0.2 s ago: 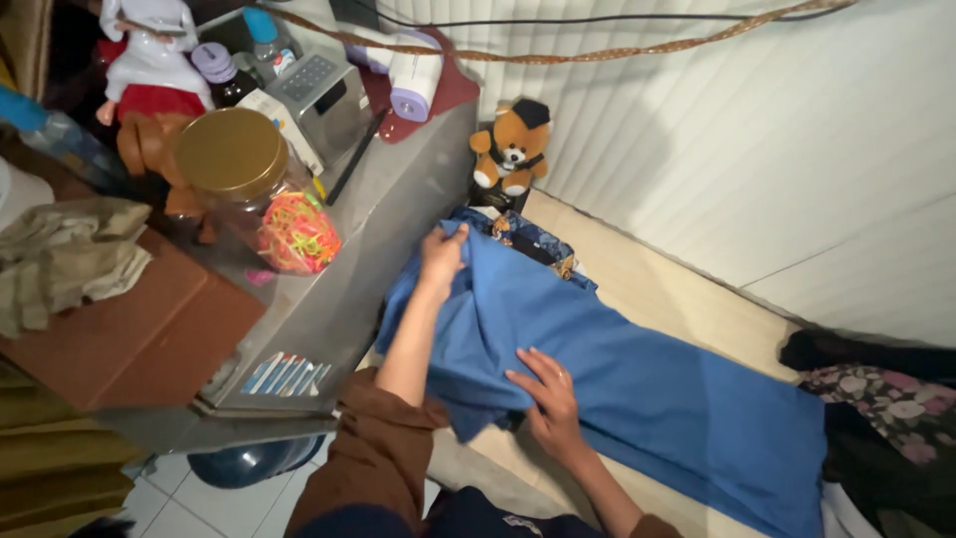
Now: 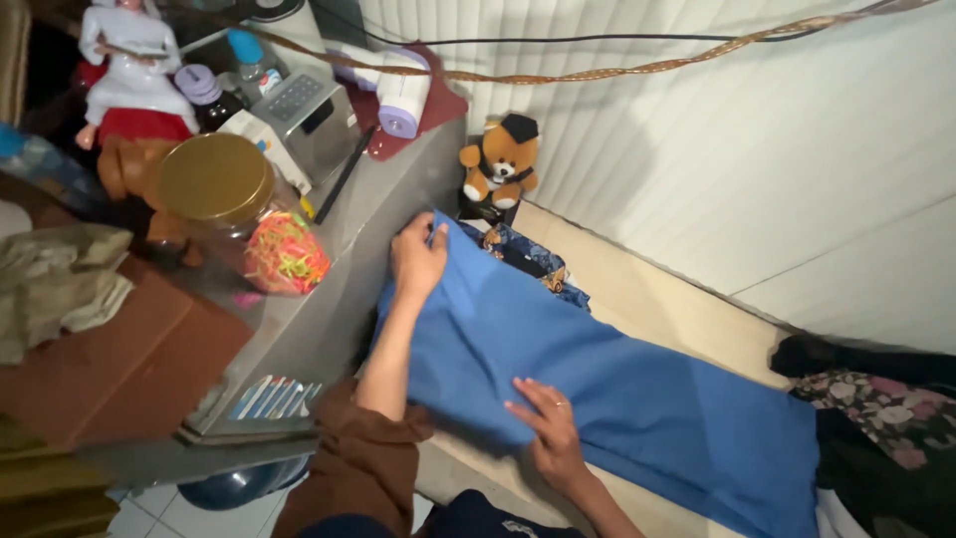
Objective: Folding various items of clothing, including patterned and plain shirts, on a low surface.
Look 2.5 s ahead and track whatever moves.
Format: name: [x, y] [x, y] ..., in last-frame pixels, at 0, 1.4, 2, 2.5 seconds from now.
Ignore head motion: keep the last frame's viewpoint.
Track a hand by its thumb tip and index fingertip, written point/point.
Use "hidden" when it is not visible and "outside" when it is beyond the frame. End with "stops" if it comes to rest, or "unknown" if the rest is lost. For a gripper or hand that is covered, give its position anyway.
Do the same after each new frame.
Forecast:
blue garment: [597, 381] [587, 362] [595, 360] [597, 354]
left hand: [446, 226]/[438, 221] [463, 222]/[452, 226] [466, 228]/[453, 210] [455, 200]/[447, 200]
right hand: [541, 428]/[513, 399] [610, 307]/[609, 301] [644, 301]/[643, 314] [673, 298]/[675, 315]

